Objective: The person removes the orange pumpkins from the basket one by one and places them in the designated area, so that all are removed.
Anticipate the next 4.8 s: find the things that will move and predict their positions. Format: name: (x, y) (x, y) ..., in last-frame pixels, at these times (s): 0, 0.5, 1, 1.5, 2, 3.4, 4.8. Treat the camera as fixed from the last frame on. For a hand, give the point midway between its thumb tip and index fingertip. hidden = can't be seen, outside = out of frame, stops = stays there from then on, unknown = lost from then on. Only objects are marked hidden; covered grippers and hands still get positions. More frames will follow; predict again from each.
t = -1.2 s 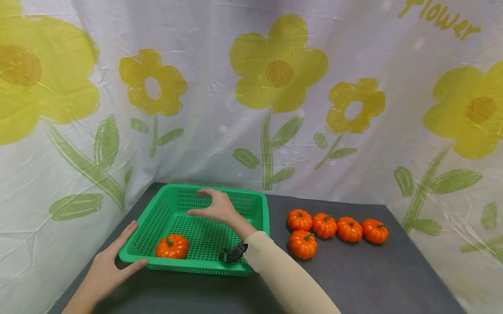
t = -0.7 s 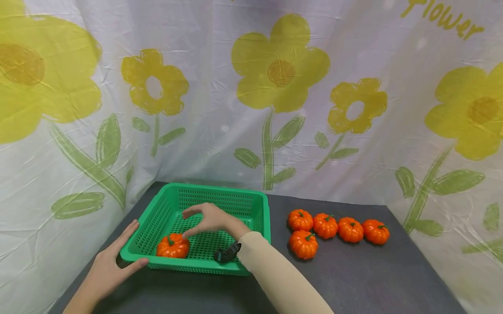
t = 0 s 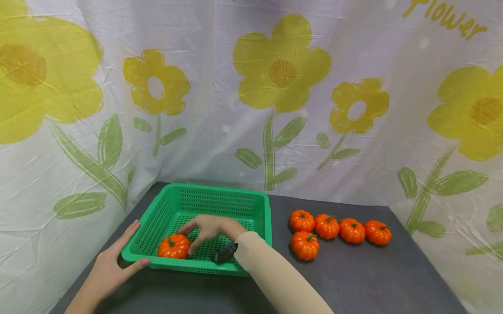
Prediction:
small orange pumpkin: (174, 248) (173, 247) (174, 244) (186, 225) (198, 221) (286, 231) (334, 249)
right hand: (179, 243) (178, 242) (179, 236) (190, 221) (203, 218) (290, 234) (336, 250)

